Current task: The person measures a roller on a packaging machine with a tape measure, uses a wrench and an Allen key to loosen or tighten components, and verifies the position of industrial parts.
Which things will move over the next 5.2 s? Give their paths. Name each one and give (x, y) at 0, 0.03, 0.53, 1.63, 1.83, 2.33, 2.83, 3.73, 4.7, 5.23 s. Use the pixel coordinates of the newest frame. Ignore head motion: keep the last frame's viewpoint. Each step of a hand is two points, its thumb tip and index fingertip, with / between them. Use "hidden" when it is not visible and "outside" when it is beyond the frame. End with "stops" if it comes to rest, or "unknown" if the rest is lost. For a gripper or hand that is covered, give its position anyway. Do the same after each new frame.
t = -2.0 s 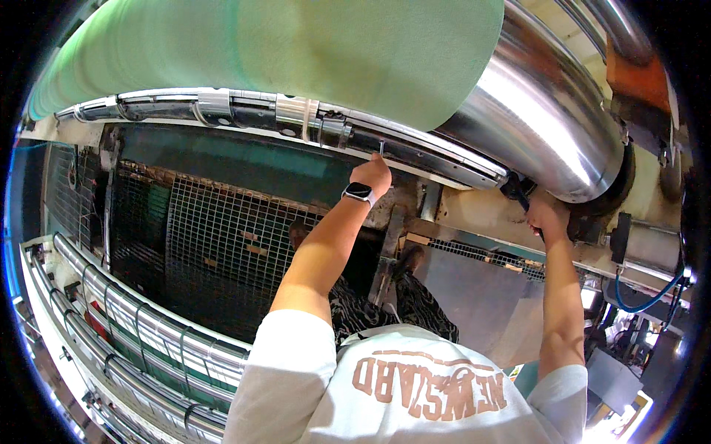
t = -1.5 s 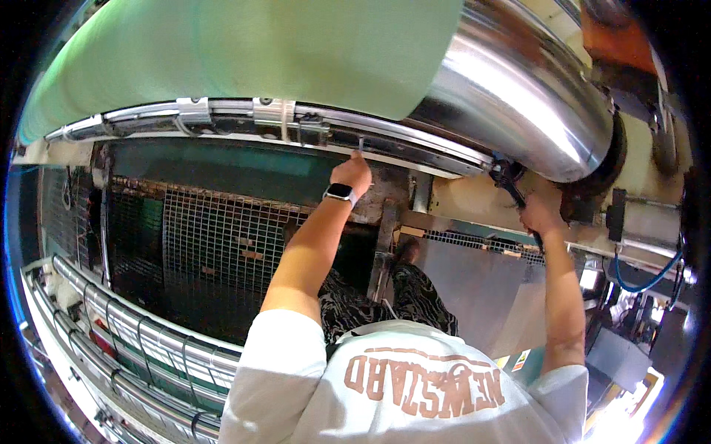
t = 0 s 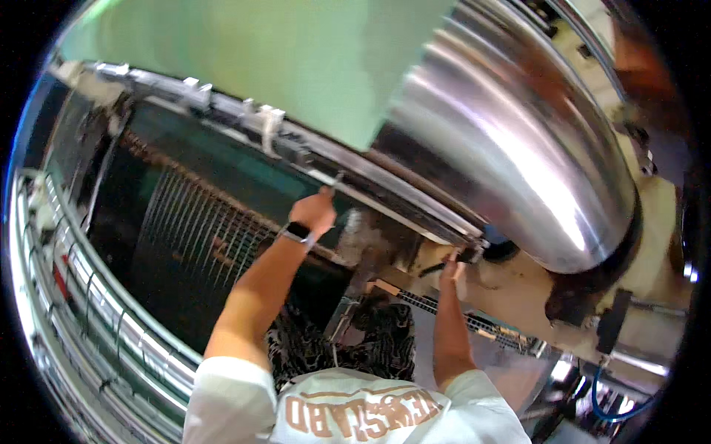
black open-end wrench: (447, 263) (439, 260) (443, 254) (470, 284) (498, 285) (475, 339) (442, 262) (457, 252) (461, 274) (461, 283)
silver Allen key: (336, 184) (321, 187) (330, 188) (340, 185) (345, 188) (335, 188) (321, 191) (340, 184) (348, 189) (344, 190)
left hand: (322, 206)/(317, 196) (318, 207)/(312, 196) (322, 208)/(316, 193) (331, 202)/(329, 198) (335, 204)/(333, 196) (326, 205)/(324, 196) (316, 207)/(315, 195) (328, 204)/(326, 195) (339, 208)/(338, 188) (336, 211)/(335, 195)
right hand: (457, 248)/(451, 249) (454, 247)/(448, 248) (457, 242)/(451, 243) (466, 296)/(463, 303) (505, 299)/(498, 300) (453, 345)/(451, 350) (449, 252)/(445, 256) (462, 243)/(463, 244) (446, 271)/(443, 285) (444, 290)/(443, 302)

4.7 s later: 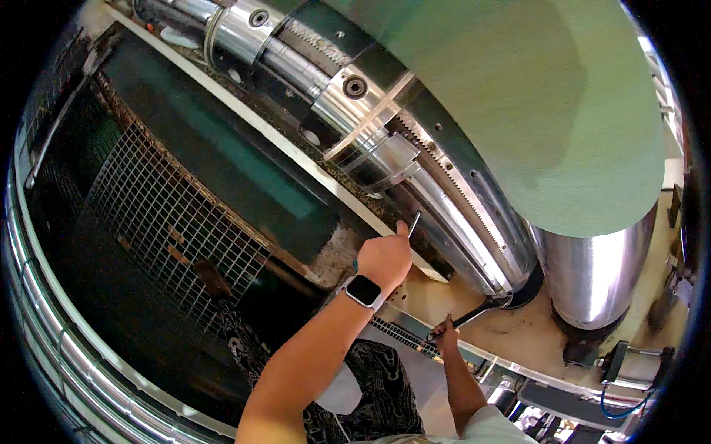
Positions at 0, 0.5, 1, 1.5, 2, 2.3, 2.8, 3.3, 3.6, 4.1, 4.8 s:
black open-end wrench: (465, 319) (470, 328) (474, 333) (479, 338) (484, 341) (484, 342) (483, 342) (472, 336) (473, 341) (478, 342) (474, 336)
left hand: (397, 247)/(397, 222) (391, 250)/(390, 229) (389, 252)/(389, 237) (391, 252)/(391, 233) (390, 252)/(390, 234) (391, 252)/(390, 236) (391, 256)/(390, 234) (396, 252)/(390, 236) (397, 259)/(393, 243) (398, 256)/(398, 236) (397, 255)/(396, 235)
right hand: (450, 314)/(445, 326) (453, 334)/(450, 345) (458, 342)/(457, 355) (466, 347)/(467, 363) (474, 349)/(476, 367) (473, 349)/(476, 367) (471, 351)/(474, 366) (462, 342)/(457, 356) (467, 346)/(458, 353) (474, 347)/(467, 351) (470, 343)/(461, 350)

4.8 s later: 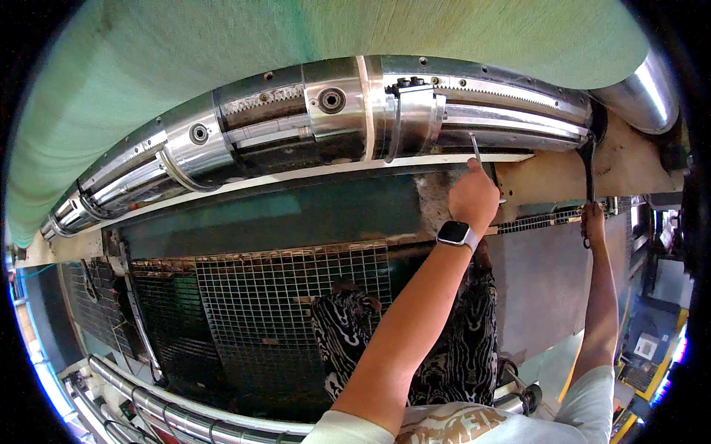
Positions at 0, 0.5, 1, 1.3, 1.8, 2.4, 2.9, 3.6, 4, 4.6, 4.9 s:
silver Allen key: (478, 154) (479, 156) (477, 155) (476, 154) (477, 158) (468, 160) (475, 155) (474, 158) (522, 201) (594, 163) (597, 165)
left hand: (484, 181)/(470, 165) (485, 177)/(473, 172) (483, 180)/(472, 170) (485, 179)/(472, 169) (483, 179)/(472, 173) (485, 175)/(467, 176) (487, 167)/(473, 172) (484, 169)/(474, 184) (530, 205)/(528, 209) (593, 160)/(591, 167) (598, 169)/(595, 173)
right hand: (590, 200)/(587, 212) (588, 204)/(588, 210) (585, 206)/(584, 215) (586, 208)/(585, 219) (459, 250)/(459, 255) (368, 228)/(359, 227) (508, 213)/(509, 190) (492, 209)/(492, 196) (538, 245)/(542, 240) (600, 189)/(602, 189) (602, 198)/(605, 196)

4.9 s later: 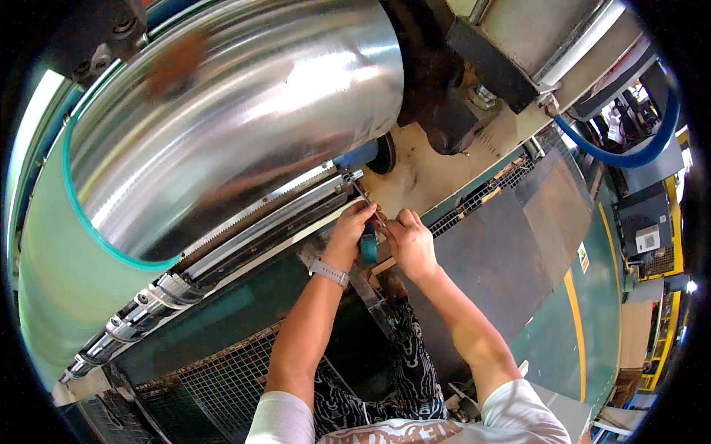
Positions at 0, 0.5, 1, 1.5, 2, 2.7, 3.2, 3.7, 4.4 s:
teal tape measure: (368, 249) (364, 239) (332, 239) (324, 226) (340, 222) (327, 228) (321, 233) (275, 355) outside
silver Allen key: (369, 202) (362, 198) (353, 217) (351, 203) (358, 195) (354, 202) (353, 213) (304, 311) hidden
left hand: (375, 204)/(377, 208) (371, 202)/(374, 207) (356, 201)/(355, 209) (350, 191)/(349, 202) (360, 191)/(360, 200) (345, 193)/(347, 202) (344, 199)/(346, 209) (299, 302)/(316, 311) (205, 441)/(218, 426)
right hand: (391, 232)/(392, 229) (381, 215)/(377, 216) (356, 224)/(366, 222) (357, 231)/(356, 216) (356, 205)/(357, 214) (367, 209)/(353, 204) (363, 219)/(350, 220) (306, 313)/(302, 307) (197, 414)/(198, 408)

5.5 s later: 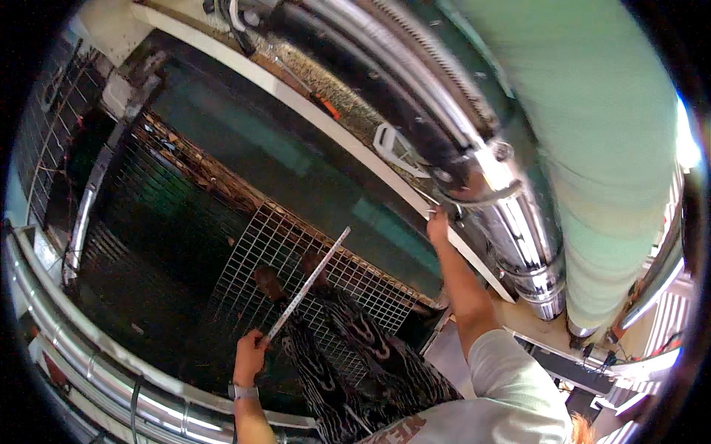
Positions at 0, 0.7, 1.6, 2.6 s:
teal tape measure: (260, 349) (267, 339) (158, 360) (301, 69)
silver Allen key: (432, 209) (428, 200) (428, 285) (267, 327)
left hand: (266, 339)/(261, 341) (271, 328)/(268, 330) (171, 323)/(165, 324) (375, 66)/(366, 60)
right hand: (428, 210)/(430, 204) (423, 196)/(429, 195) (414, 307)/(422, 311) (245, 340)/(241, 340)

